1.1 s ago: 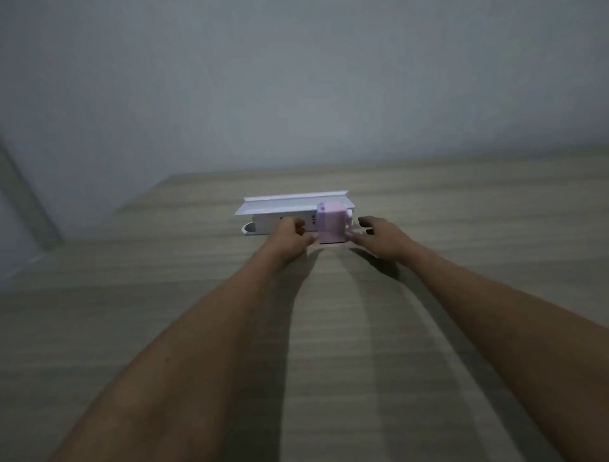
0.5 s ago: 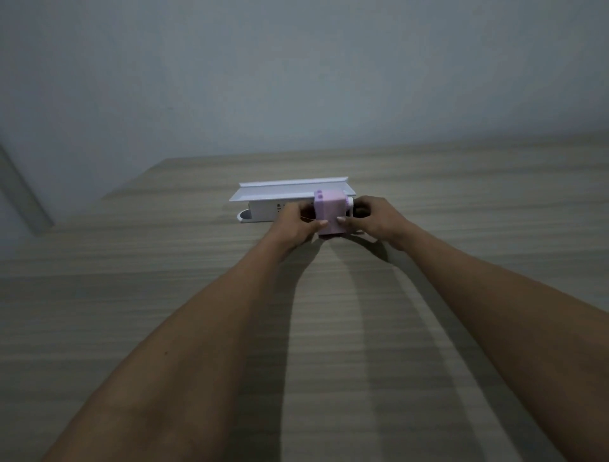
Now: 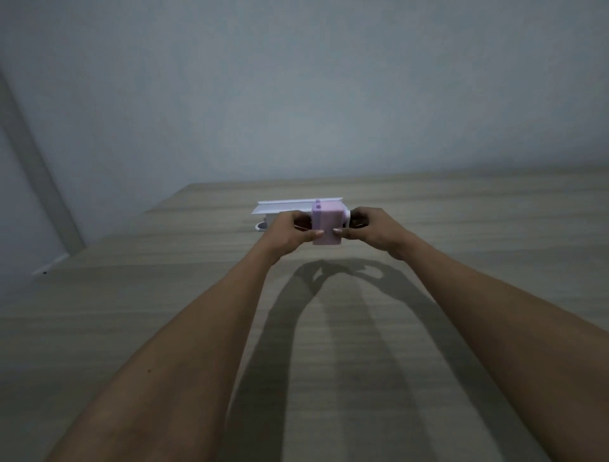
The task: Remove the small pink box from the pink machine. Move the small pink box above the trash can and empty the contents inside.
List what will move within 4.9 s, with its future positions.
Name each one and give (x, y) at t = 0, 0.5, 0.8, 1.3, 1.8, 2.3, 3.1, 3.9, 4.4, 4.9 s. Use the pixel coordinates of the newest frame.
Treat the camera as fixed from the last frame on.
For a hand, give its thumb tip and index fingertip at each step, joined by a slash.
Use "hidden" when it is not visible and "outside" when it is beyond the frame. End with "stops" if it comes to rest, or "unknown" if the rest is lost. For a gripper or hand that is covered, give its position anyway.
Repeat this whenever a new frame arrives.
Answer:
pink pencil sharpener machine: (328, 221) (322, 282) (325, 298) (326, 296) (328, 296) (331, 303) stops
small pink box (shavings drawer): (322, 237) (315, 301) (317, 318) (318, 317) (294, 310) (268, 290) (484, 271) outside outside outside
left hand: (318, 236)/(315, 224) (313, 302)/(308, 284) (316, 317)/(310, 301) (314, 323)/(303, 293) (282, 325)/(275, 292) (255, 311)/(249, 275) (460, 287)/(442, 245) outside outside outside
right hand: (338, 235)/(342, 226) (334, 297)/(336, 281) (337, 313)/(340, 297) (340, 314)/(339, 293) (341, 315)/(339, 294) (342, 295)/(347, 254) (505, 291)/(487, 257) outside outside outside

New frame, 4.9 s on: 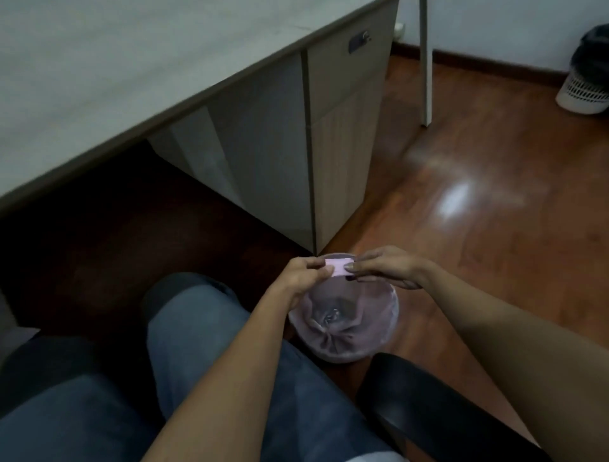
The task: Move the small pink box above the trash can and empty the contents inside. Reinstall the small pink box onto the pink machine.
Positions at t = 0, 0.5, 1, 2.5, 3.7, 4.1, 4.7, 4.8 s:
small pink box (shavings drawer): (340, 267) (341, 264) (342, 257) outside outside outside outside outside
left hand: (331, 270)/(325, 267) (333, 249)/(327, 266) (336, 243)/(331, 259) (215, 18)/outside outside outside outside outside
right hand: (349, 270)/(346, 268) (340, 253)/(346, 268) (347, 248)/(352, 259) (253, 19)/outside outside outside outside outside

